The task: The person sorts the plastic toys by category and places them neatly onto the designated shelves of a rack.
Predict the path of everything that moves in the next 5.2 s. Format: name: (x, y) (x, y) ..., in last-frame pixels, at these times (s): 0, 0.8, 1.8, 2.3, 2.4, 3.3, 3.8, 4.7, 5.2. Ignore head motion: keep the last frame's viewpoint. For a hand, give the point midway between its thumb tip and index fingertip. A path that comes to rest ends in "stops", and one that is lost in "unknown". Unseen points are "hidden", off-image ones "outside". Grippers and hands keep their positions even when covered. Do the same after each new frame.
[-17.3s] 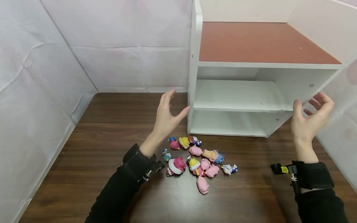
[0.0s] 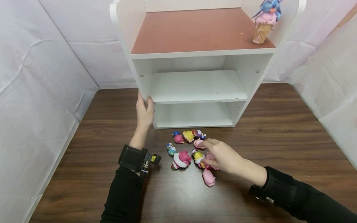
pink bear yellow ice cream cone toy: (200, 159) (198, 161) (203, 158) (210, 159) (209, 160) (204, 169) (203, 168) (210, 157) (208, 159)
right hand: (200, 154) (194, 162) (203, 160) (213, 162) (212, 163) (204, 162) (202, 171) (208, 159) (208, 162)

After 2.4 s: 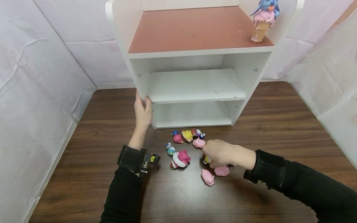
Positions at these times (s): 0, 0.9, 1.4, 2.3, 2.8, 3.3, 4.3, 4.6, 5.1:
pink bear yellow ice cream cone toy: (208, 160) (203, 169) (202, 168) (210, 156) (207, 159) (208, 158) stops
right hand: (212, 162) (203, 161) (202, 170) (207, 159) (207, 161) (204, 158) (209, 156) (211, 155) (206, 157)

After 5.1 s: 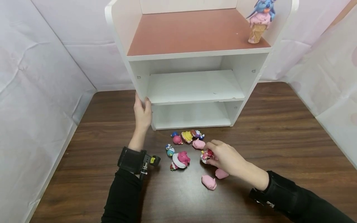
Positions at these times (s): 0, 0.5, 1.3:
pink bear yellow ice cream cone toy: (208, 156) (208, 155) (218, 120)
right hand: (205, 158) (206, 156) (215, 122)

